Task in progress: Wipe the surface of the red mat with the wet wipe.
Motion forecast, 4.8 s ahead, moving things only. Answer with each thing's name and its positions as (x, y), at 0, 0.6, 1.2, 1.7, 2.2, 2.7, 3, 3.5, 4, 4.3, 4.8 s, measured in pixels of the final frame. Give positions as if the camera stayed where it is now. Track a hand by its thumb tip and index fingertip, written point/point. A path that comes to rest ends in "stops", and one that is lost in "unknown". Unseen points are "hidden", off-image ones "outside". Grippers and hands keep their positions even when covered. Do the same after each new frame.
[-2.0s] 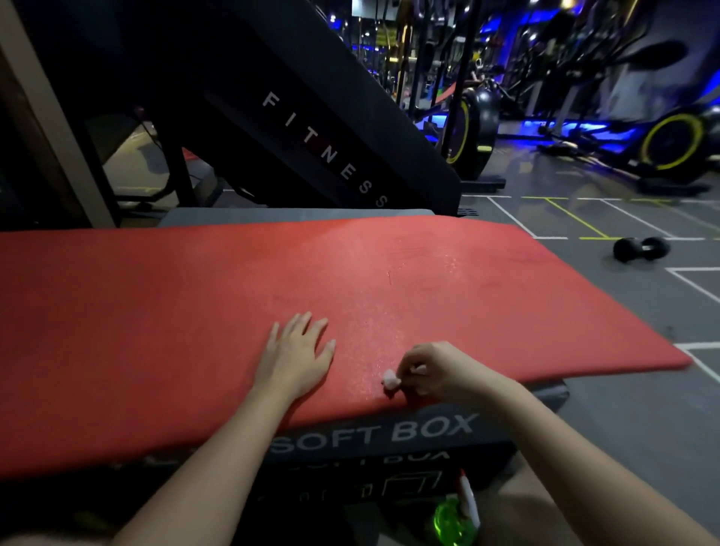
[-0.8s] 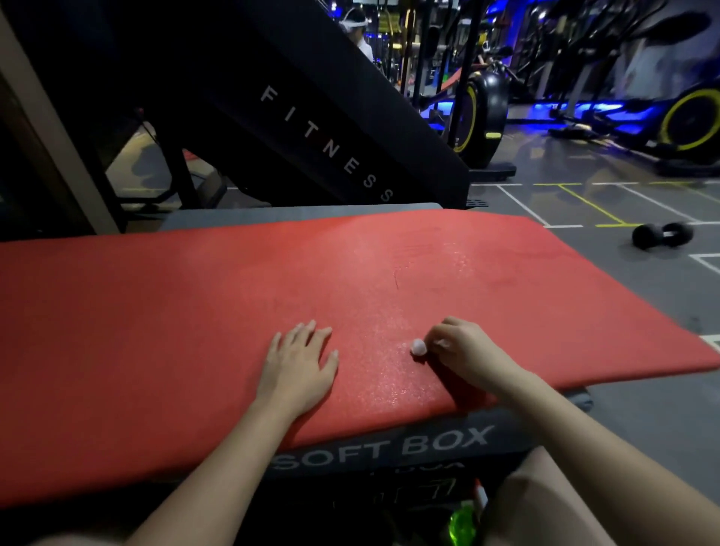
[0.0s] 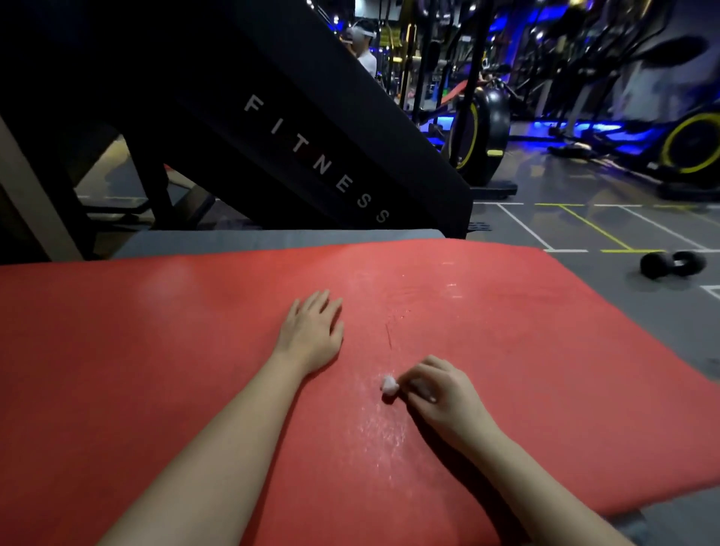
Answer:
small crumpled white wet wipe: (389, 386) (383, 350) (384, 313) (372, 291) (367, 274) (349, 249) (351, 251) (367, 257) (381, 298) (380, 289) (399, 334)
right hand: (406, 395)/(402, 392) (394, 349)/(391, 348) (396, 314)/(393, 314) (386, 289)/(381, 290) (376, 273)/(374, 272) (356, 249)/(359, 254) (357, 250)/(363, 255) (379, 259)/(376, 257) (397, 298)/(391, 298) (394, 288)/(387, 289) (410, 336)/(406, 335)

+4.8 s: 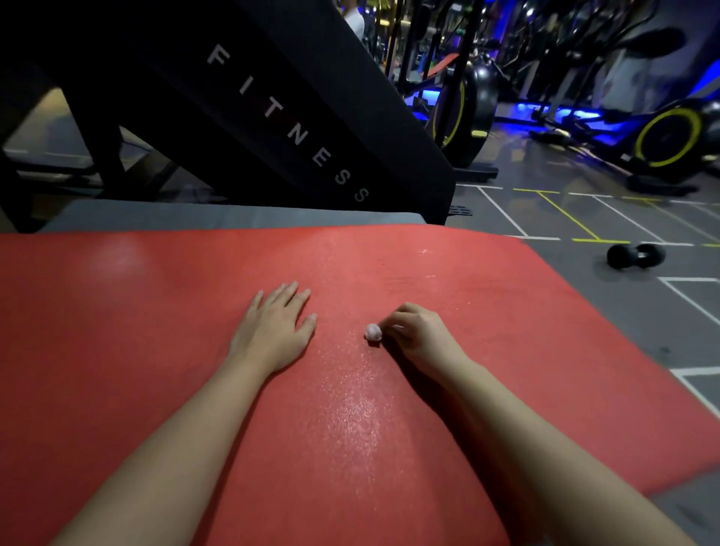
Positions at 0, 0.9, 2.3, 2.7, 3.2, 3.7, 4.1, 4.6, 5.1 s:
small crumpled white wet wipe: (374, 332) outside (398, 335) (402, 354) (382, 302) (363, 265) (351, 234) (348, 220) (371, 234)
left hand: (311, 313)/(306, 286) (312, 362)/(306, 338) (314, 364)/(304, 347) (325, 303)/(323, 277) stops
right hand: (385, 334)/(380, 333) outside (413, 341)/(412, 343) (414, 356)/(413, 357) (398, 294)/(390, 297) (375, 261)/(372, 264) (361, 237)/(358, 240) (353, 224)/(359, 231) (383, 236)/(381, 237)

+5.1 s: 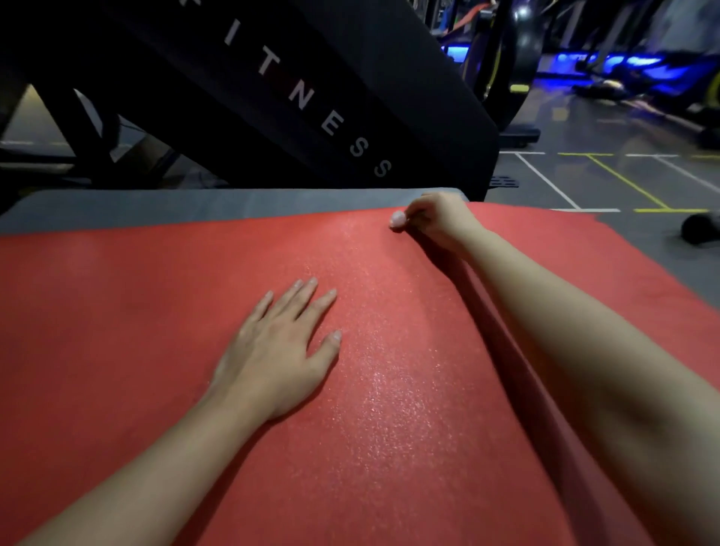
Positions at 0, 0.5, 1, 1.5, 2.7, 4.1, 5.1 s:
small crumpled white wet wipe: (398, 220) (451, 294) (493, 386) outside outside hidden outside
red exercise mat: (304, 371) (304, 371) (304, 371) (304, 371) (191, 420) (62, 523) (62, 523)
left hand: (337, 330)/(336, 282) (337, 333)/(333, 286) (333, 351)/(317, 336) outside/(314, 487) outside outside (154, 465)/(173, 392)
right hand: (414, 222)/(411, 223) (464, 297)/(462, 298) (511, 398)/(509, 400) outside outside unknown

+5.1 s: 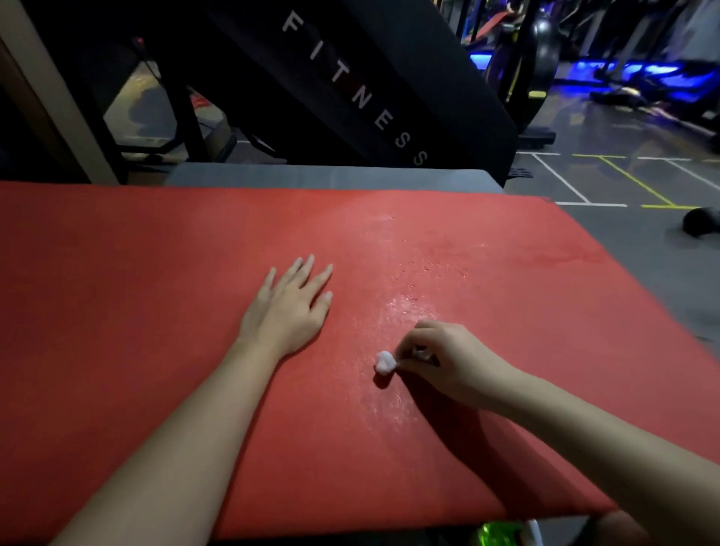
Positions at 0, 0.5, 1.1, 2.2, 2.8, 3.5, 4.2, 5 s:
small crumpled white wet wipe: (386, 362) (380, 316) (373, 272) (370, 233) (370, 222) (367, 198) (377, 194) (388, 255)
left hand: (326, 292)/(328, 261) (326, 291)/(327, 262) (349, 249)/(331, 248) (350, 250)/(348, 224) stops
right hand: (396, 363)/(398, 360) (394, 310)/(393, 311) (385, 276)/(384, 275) (378, 237)/(382, 236) (376, 220)/(385, 225) (373, 198)/(381, 203) (386, 197)/(383, 200) (399, 257)/(398, 259)

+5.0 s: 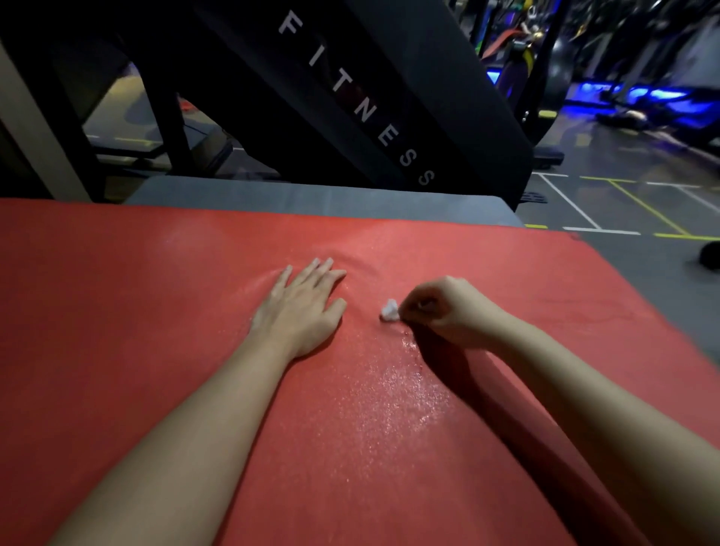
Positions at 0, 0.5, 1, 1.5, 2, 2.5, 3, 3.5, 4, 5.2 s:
small crumpled white wet wipe: (390, 311) (396, 382) outside outside outside outside (438, 425) (440, 382) (432, 369) (410, 244)
left hand: (340, 298)/(343, 266) (331, 353)/(321, 310) (334, 517)/(304, 413) outside/(305, 539) outside (382, 544)/(353, 490) (384, 411)/(371, 356) (372, 397)/(357, 345) (395, 293)/(381, 270) (397, 290)/(387, 258)
right hand: (405, 316)/(403, 316) (423, 391)/(414, 392) outside outside outside outside (465, 440)/(455, 433) (467, 396)/(456, 389) (452, 378)/(445, 375) (425, 245)/(426, 246)

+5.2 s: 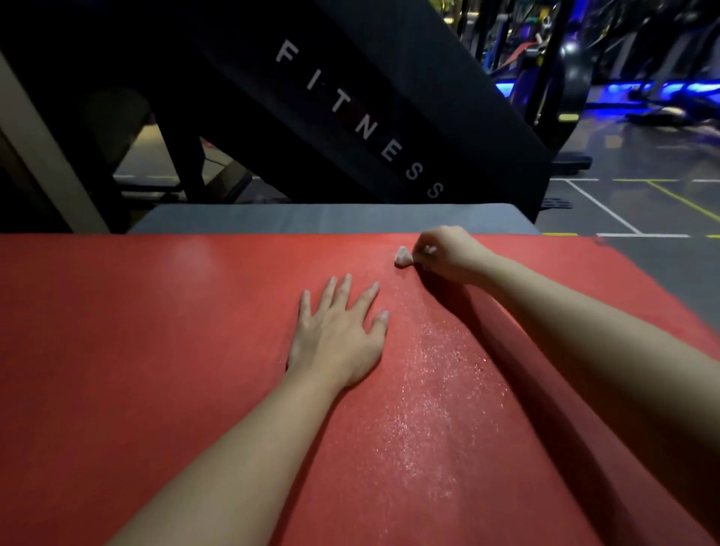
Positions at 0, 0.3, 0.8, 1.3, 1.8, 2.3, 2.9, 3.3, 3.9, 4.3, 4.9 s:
small crumpled white wet wipe: (404, 258) (402, 264) (422, 233) (422, 278) (442, 377) (462, 531) outside outside outside (531, 522) (499, 406)
left hand: (384, 308)/(375, 274) (384, 308)/(376, 274) (384, 307)/(376, 274) (383, 307)/(374, 275) (381, 306)/(372, 277) (371, 421)/(356, 351) outside/(333, 530) outside/(338, 535) outside/(383, 453) (415, 477)/(410, 412) (434, 466)/(410, 409)
right hand: (419, 258)/(422, 260) (409, 269)/(418, 269) (435, 236)/(434, 238) (435, 283)/(433, 281) (456, 382)/(460, 382) (500, 540)/(483, 533) outside outside outside (572, 545)/(561, 534) (522, 418)/(520, 412)

